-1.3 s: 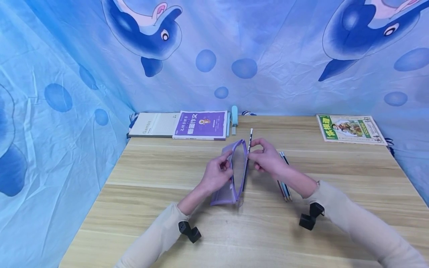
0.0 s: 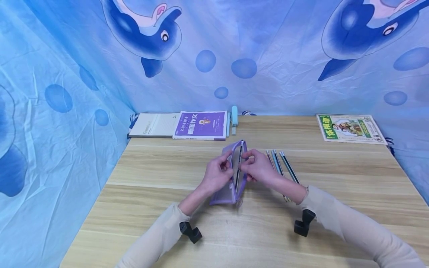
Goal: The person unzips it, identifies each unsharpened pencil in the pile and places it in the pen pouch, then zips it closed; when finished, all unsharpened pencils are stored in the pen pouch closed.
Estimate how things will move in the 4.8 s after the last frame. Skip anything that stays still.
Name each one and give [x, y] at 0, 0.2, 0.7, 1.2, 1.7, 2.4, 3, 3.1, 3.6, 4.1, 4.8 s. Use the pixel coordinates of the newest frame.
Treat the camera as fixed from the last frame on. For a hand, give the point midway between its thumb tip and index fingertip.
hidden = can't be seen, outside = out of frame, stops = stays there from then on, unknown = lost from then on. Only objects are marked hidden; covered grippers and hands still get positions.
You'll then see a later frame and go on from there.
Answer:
purple mesh pen pouch: [231, 176] [232, 176] [232, 175] [235, 174] [234, 173] [231, 176] [233, 167] [234, 167] [243, 166] stops
left hand: [228, 162] [229, 162] [230, 161] [228, 159] [224, 160] [224, 165] [201, 170] [202, 171] [204, 173] [203, 176] [204, 169]
right hand: [238, 163] [238, 164] [237, 165] [244, 160] [253, 150] [252, 155] [257, 149] [256, 149] [200, 167] [189, 168] [204, 169]

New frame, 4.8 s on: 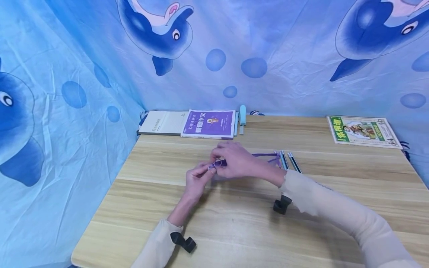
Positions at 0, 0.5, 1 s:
purple mesh pen pouch: [253, 165] [232, 168] [231, 163]
left hand: [211, 168] [204, 166] [195, 162]
right hand: [211, 168] [233, 162] [265, 152]

